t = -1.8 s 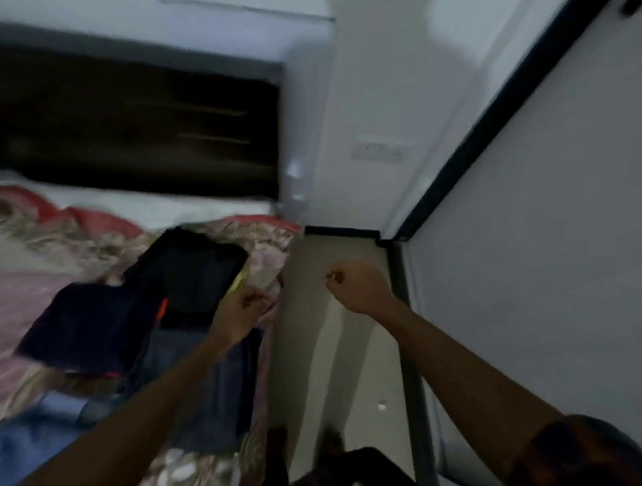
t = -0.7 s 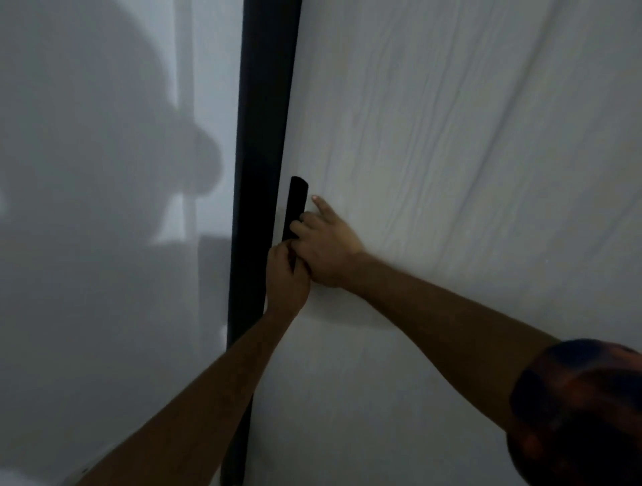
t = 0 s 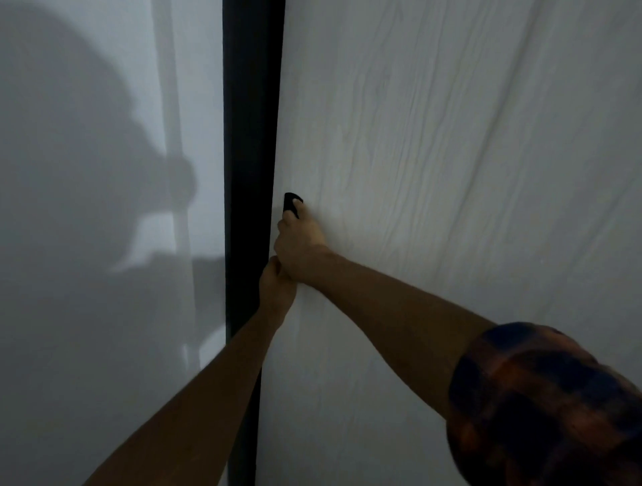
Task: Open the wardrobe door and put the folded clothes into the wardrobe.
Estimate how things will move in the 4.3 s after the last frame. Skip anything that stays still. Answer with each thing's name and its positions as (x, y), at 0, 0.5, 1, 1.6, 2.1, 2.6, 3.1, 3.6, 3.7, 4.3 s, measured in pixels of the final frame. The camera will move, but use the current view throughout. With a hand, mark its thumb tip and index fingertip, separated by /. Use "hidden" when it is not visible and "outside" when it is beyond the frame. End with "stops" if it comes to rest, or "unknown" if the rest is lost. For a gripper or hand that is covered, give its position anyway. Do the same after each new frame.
white sliding wardrobe door: (441, 220) (532, 270) outside outside outside outside hidden hidden hidden hidden
left hand: (293, 267)/(299, 263) (358, 303)/(365, 319) (533, 403)/(504, 376) outside outside outside outside outside outside unknown
right hand: (292, 257)/(291, 236) (360, 296)/(368, 280) (542, 399)/(579, 398) outside outside outside outside outside outside outside

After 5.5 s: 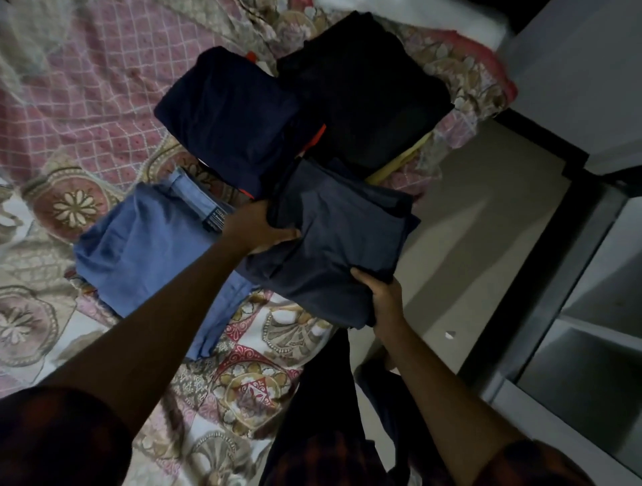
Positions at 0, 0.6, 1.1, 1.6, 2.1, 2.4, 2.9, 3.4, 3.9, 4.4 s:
folded stack with dark grey trousers: (336, 240) (330, 253) (331, 258) (341, 259) (339, 246) (336, 250) (347, 248) (451, 297) hidden hidden
left hand: (302, 229)/(268, 210) (272, 278)/(245, 292) (292, 258)/(295, 260) (282, 254)/(296, 254) (303, 281)/(309, 276) (308, 285)/(316, 278) (279, 274)/(297, 267) (324, 259)/(357, 271) outside unknown
right hand: (348, 271)/(356, 261) (360, 278)/(355, 270) (356, 285)/(348, 281) (368, 283)/(352, 276) (368, 270)/(353, 263) (360, 275)/(346, 273) (369, 272)/(357, 271) (454, 309)/(453, 267) outside unknown

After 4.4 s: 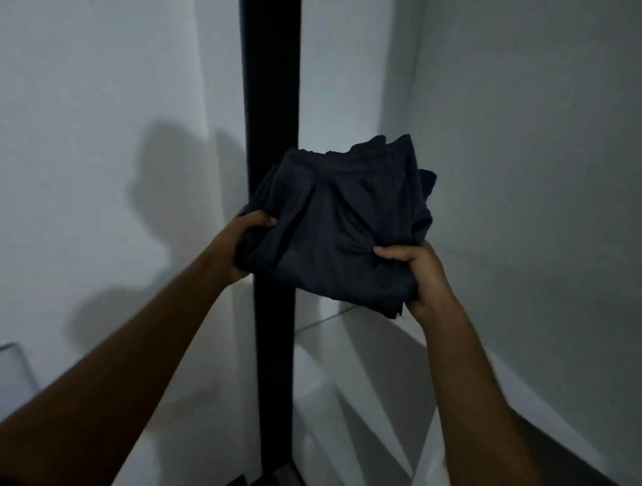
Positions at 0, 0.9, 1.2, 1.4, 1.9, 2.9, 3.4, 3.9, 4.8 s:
folded stack with dark grey trousers: (339, 225) (389, 232) (392, 226) (392, 225) (384, 226) stops
folded black and yellow clothes stack: hidden hidden hidden hidden hidden outside outside outside (490, 263)
left hand: (278, 226)/(285, 214) (376, 242)/(377, 236) (379, 229)/(381, 226) (375, 234)/(375, 228) (226, 382)/(229, 381) outside outside outside (456, 252)/(461, 243)
right hand: (372, 257)/(374, 232) (418, 237)/(440, 233) (417, 229)/(438, 229) (412, 229)/(437, 230) (308, 318)/(311, 308) outside outside outside (499, 271)/(511, 275)

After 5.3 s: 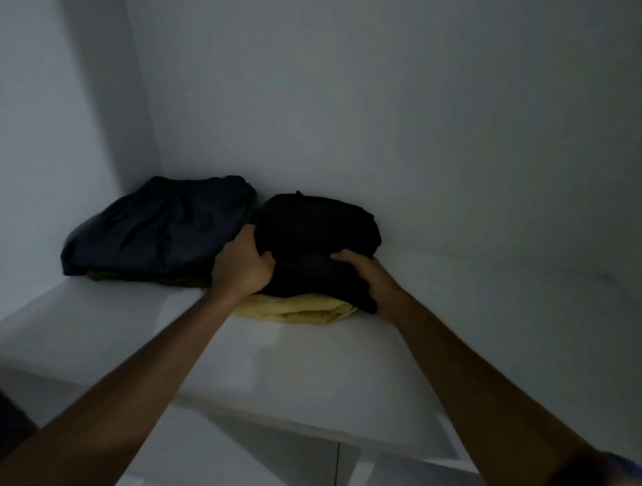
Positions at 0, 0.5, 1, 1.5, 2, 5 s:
folded black and yellow clothes stack: (313, 256) (312, 251) (296, 246) stops
left hand: (268, 248)/(264, 234) (244, 308)/(237, 286) unknown
right hand: (329, 256)/(327, 256) (350, 287)/(372, 269) unknown

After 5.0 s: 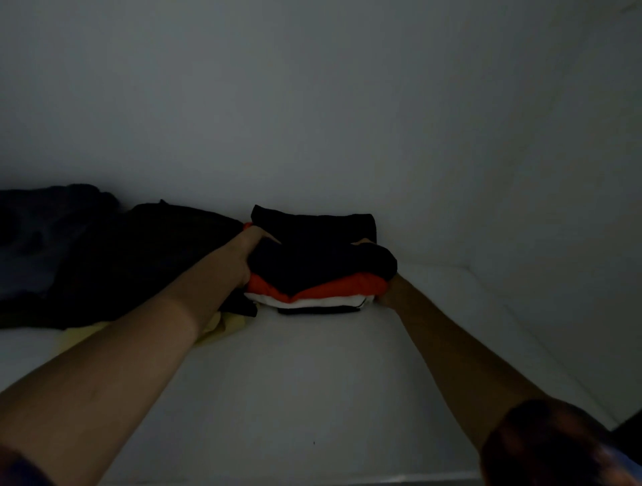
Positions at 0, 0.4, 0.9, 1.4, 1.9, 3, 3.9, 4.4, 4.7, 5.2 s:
folded navy, red and white clothes stack: hidden (325, 260) (302, 254) stops
folded blue jeans: hidden hidden hidden hidden hidden hidden hidden (414, 256) (452, 274) (457, 289)

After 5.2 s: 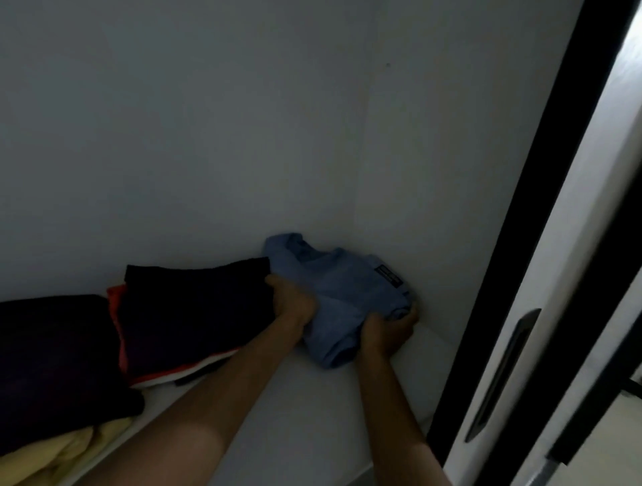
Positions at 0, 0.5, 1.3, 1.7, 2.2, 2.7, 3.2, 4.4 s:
white sliding wardrobe door: (557, 261) (557, 261) (577, 296) (548, 295) (501, 338) (362, 382) outside hidden
folded blue jeans: (339, 296) (339, 296) (428, 319) (428, 319) hidden hidden hidden hidden
left hand: (297, 274)/(299, 281) (305, 291)/(297, 276) (531, 378)/(515, 379) (500, 373)/(478, 373) (385, 451)/(372, 446) outside unknown
right hand: (375, 306)/(405, 298) (363, 315)/(388, 304) (487, 455)/(475, 403) (466, 419)/(464, 389) (380, 484)/outside outside unknown

